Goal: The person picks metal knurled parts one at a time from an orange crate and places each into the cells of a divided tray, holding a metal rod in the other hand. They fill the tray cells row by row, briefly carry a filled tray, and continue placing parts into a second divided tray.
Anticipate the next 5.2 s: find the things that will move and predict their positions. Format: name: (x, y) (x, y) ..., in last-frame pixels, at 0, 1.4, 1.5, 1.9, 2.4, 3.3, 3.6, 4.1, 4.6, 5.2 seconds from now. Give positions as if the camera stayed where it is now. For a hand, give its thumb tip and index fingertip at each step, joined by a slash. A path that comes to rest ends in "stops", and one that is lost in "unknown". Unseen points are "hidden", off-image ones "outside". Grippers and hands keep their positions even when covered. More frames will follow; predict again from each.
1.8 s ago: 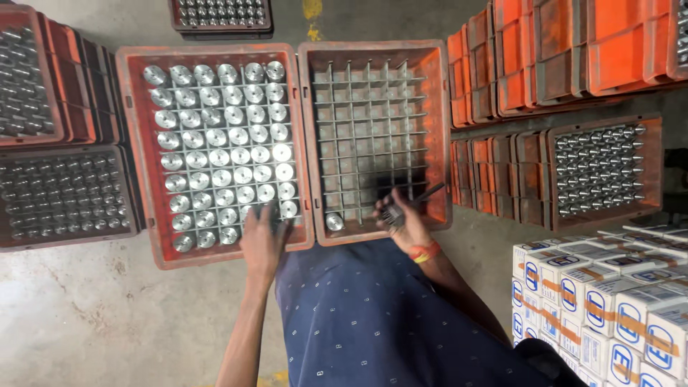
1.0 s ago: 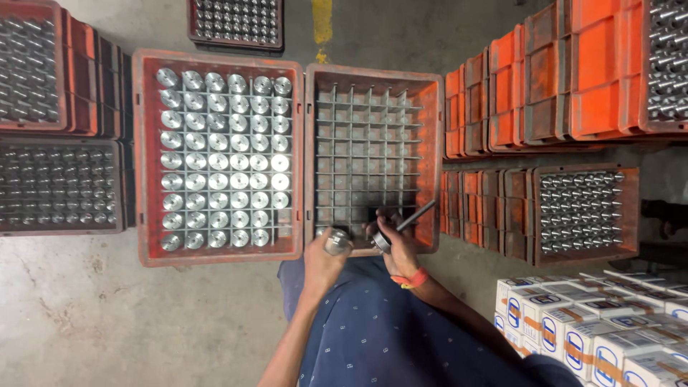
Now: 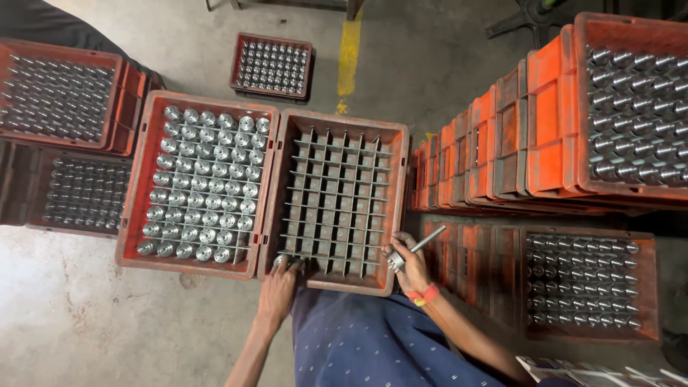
metal rod tool with round head: (414, 248) (360, 275) (368, 280) (371, 261) (387, 261) (381, 273) (368, 268) (362, 266) (373, 270) (397, 269)
knurled steel cylinder: (245, 224) (239, 229) (218, 234) (310, 273) (357, 283) (319, 269) stops
knurled steel cylinder: (248, 206) (248, 206) (248, 206) (248, 206) (248, 206) (248, 206) (251, 208) (294, 264) (347, 288) (338, 273)
left hand: (296, 275)/(302, 259) (253, 243)/(242, 225) (238, 246)/(228, 225) (323, 278)/(320, 267) (370, 292)/(361, 264) (250, 224)/(243, 209) (258, 221)/(247, 205) (308, 271)/(302, 262) (357, 298)/(349, 283) (318, 282)/(326, 273)
right hand: (394, 240)/(392, 234) (346, 264)/(339, 266) (351, 268)/(345, 268) (352, 253)/(351, 247) (365, 254)/(364, 248) (392, 258)/(378, 262) (358, 257)/(348, 262) (344, 257)/(340, 253) (349, 261)/(348, 256) (381, 258)/(380, 252)

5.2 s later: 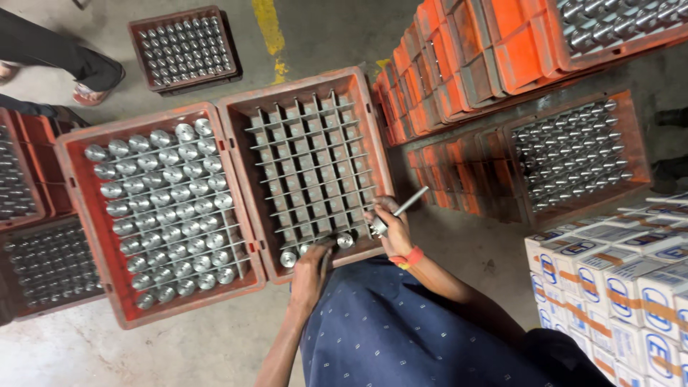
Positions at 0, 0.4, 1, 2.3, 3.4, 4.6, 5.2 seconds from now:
metal rod tool with round head: (398, 212) (383, 225) (369, 228) (401, 216) (351, 221) (418, 220) (386, 232)
knurled steel cylinder: (224, 201) (224, 201) (219, 225) (360, 235) (360, 235) (360, 235) hidden
knurled steel cylinder: (217, 183) (217, 183) (217, 183) (217, 183) (301, 248) (380, 229) (380, 229)
left hand: (328, 255)/(332, 243) (231, 210)/(212, 196) (234, 224)/(231, 217) (306, 243)/(305, 232) (316, 248)/(307, 243) (254, 211)/(242, 207) (225, 169)/(199, 160)
right hand: (378, 207)/(375, 201) (386, 204)/(374, 214) (349, 225)/(343, 224) (383, 209)/(381, 202) (328, 220)/(327, 215) (412, 204)/(401, 204) (372, 224)/(362, 231)

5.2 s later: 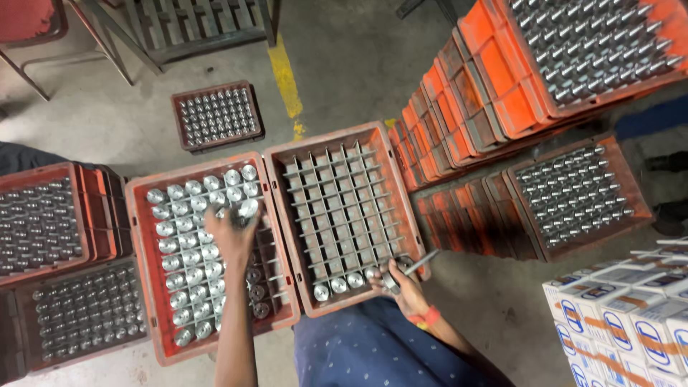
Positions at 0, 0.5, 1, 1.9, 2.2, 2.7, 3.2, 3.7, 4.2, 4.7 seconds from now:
metal rod tool with round head: (407, 271) (374, 257) (372, 260) (409, 264) (410, 269) (384, 258) (373, 263) (406, 248) (413, 270) (415, 279)
knurled steel cylinder: (247, 209) (331, 289) (359, 295) (317, 275) stops
knurled steel cylinder: (251, 189) (251, 189) (251, 189) (251, 189) (254, 189) (319, 269) (361, 289) (334, 271) stops
knurled steel cylinder: (248, 172) (248, 172) (248, 172) (248, 172) (248, 172) (248, 172) (248, 172) (248, 172) (248, 172) (216, 200)
left hand: (262, 212)/(239, 205) (342, 292)/(332, 286) (373, 301)/(353, 277) (253, 201)/(235, 187) (266, 188)/(242, 174) (337, 267)/(328, 270) (376, 293)/(359, 279) (328, 290)/(326, 274) (256, 183)/(232, 167) (220, 211)/(209, 199)
right hand: (393, 263)/(385, 271) (357, 255)/(349, 258) (356, 260)/(350, 265) (395, 252)/(386, 254) (397, 258)/(388, 259) (367, 253)/(359, 255) (354, 260)/(349, 265) (393, 238)/(384, 240) (402, 257)/(391, 259) (402, 265)/(393, 268)

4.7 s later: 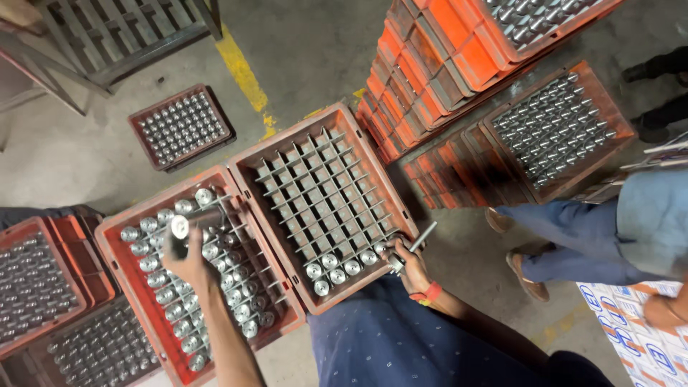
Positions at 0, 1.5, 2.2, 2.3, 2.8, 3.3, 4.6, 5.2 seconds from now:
metal rod tool with round head: (412, 248) (404, 233) (385, 249) (383, 246) (384, 229) (406, 208) (400, 209) (389, 231)
knurled steel cylinder: (188, 224) (340, 252) stops
knurled steel cylinder: (259, 303) (259, 303) (235, 329) (236, 319) (369, 264) (360, 252) (353, 243) (353, 243)
knurled steel cylinder: (265, 319) (265, 319) (265, 319) (265, 319) (265, 319) (265, 319) (265, 319) (251, 330)
left hand: (197, 233)/(183, 222) (307, 289)/(301, 280) (243, 329)/(222, 322) (252, 317)/(233, 303) (381, 264)/(362, 254) (370, 264)/(353, 249) (264, 310)/(237, 315) (270, 325)/(244, 329)
right hand: (396, 238)/(388, 242) (390, 226)/(382, 226) (366, 250)/(358, 253) (366, 250)/(359, 250) (362, 233)/(358, 227) (382, 209)/(379, 204) (383, 210)/(383, 224) (374, 231)/(370, 240)

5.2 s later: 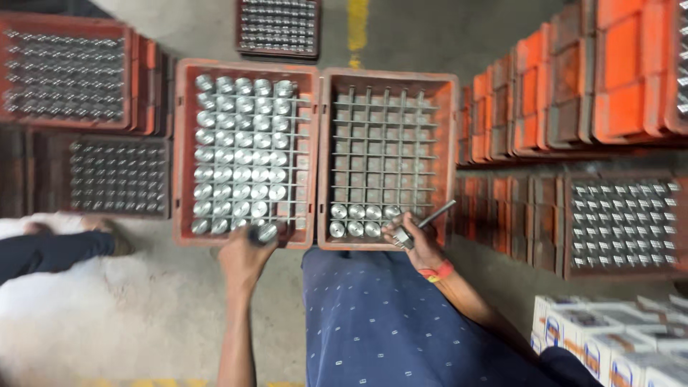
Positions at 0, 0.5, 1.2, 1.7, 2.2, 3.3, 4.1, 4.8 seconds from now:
metal rod tool with round head: (421, 225) (392, 222) (427, 227) (447, 226) (463, 235) (402, 225) (435, 226) (466, 233)
knurled steel cylinder: (263, 232) (340, 238) (398, 239) (417, 242) (409, 216) stops
knurled steel cylinder: (277, 192) (277, 192) (277, 192) (277, 192) (277, 192) (350, 236) (410, 246) (426, 216)
left hand: (277, 239)/(253, 229) (352, 238)/(340, 231) (398, 245)/(395, 226) (419, 255)/(408, 232) (359, 234)/(359, 227) (365, 238)/(358, 234) (414, 258)/(408, 237) (379, 231)/(384, 221)
right hand: (408, 216)/(400, 222) (371, 216)/(368, 212) (409, 213)/(410, 207) (431, 214)/(429, 208) (448, 222)/(447, 215) (380, 217)/(379, 211) (414, 221)/(412, 216) (449, 221)/(449, 213)

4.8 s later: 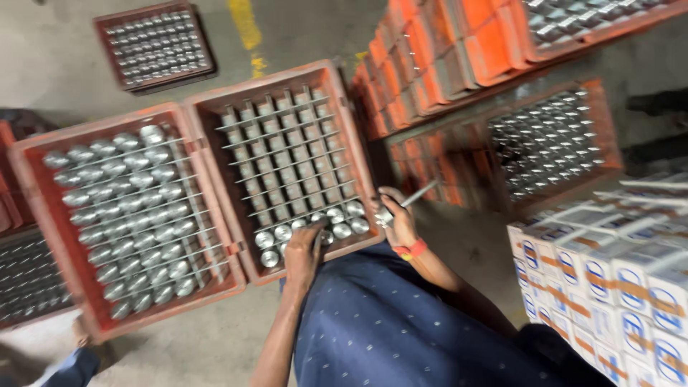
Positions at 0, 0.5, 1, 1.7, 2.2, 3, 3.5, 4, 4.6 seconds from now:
metal rod tool with round head: (404, 204) (365, 219) (334, 223) (350, 205) (369, 214) (342, 225) (323, 221) (367, 193) (356, 221)
knurled steel cylinder: (184, 227) (184, 227) (243, 245) (304, 251) (258, 221) stops
knurled steel cylinder: (177, 209) (177, 209) (177, 209) (177, 209) (177, 209) (160, 243) (307, 248) (283, 229) (279, 213)
left hand: (318, 234)/(320, 223) (204, 220)/(178, 214) (265, 238)/(261, 236) (321, 254)/(301, 239) (235, 237)/(234, 225) (170, 241)/(168, 228) (321, 251)/(302, 231) (291, 237)/(274, 217) (186, 189)/(157, 179)
right hand: (385, 198)/(382, 190) (346, 217)/(343, 210) (310, 225)/(307, 217) (330, 204)/(328, 195) (349, 208)/(348, 201) (322, 225)/(320, 218) (300, 221)/(298, 215) (343, 186)/(341, 178) (335, 213)/(333, 206)

